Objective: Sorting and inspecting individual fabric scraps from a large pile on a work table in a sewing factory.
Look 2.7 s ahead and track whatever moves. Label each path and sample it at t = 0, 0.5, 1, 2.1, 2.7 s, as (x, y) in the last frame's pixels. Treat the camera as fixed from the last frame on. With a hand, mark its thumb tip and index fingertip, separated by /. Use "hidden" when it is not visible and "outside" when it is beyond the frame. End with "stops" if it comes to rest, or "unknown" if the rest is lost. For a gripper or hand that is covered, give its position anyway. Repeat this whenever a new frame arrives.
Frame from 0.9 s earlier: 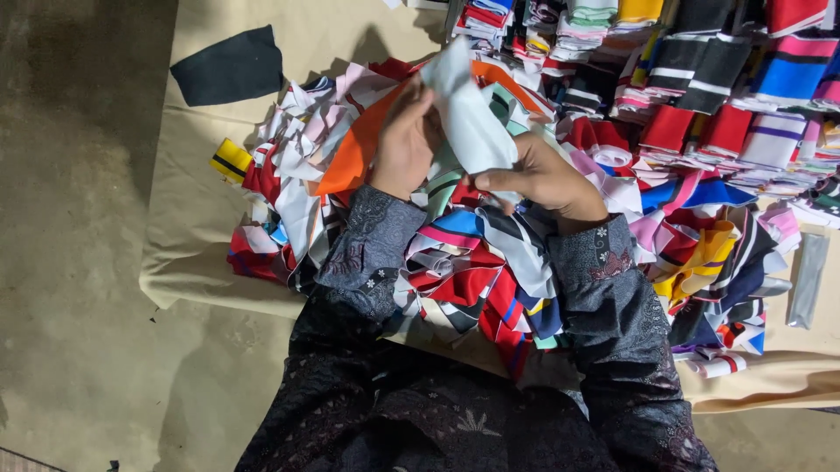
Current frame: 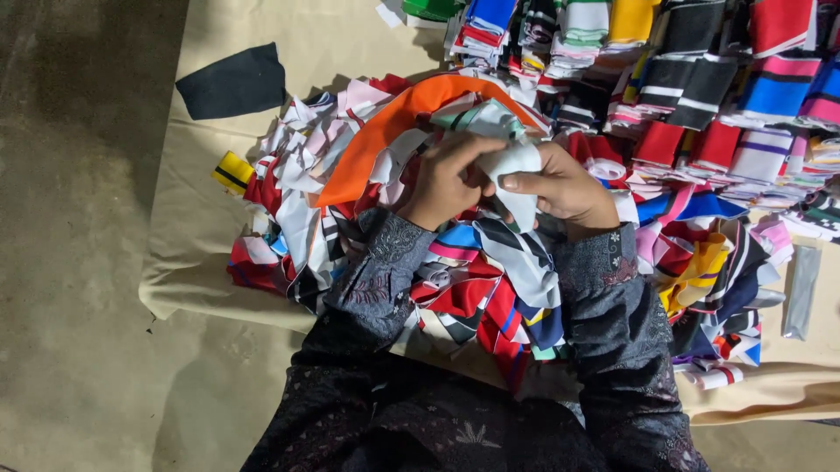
white and pale mint fabric strips: (512, 170) (569, 139) (482, 161) (502, 180) (493, 147)
left hand: (504, 178)/(502, 142) (511, 175)/(511, 184) (443, 120)/(439, 112) (493, 167)/(488, 174) (497, 149)/(506, 139)
right hand: (500, 183)/(490, 180) (615, 115)/(591, 85) (481, 171)/(471, 166) (498, 171)/(494, 169) (500, 142)/(492, 147)

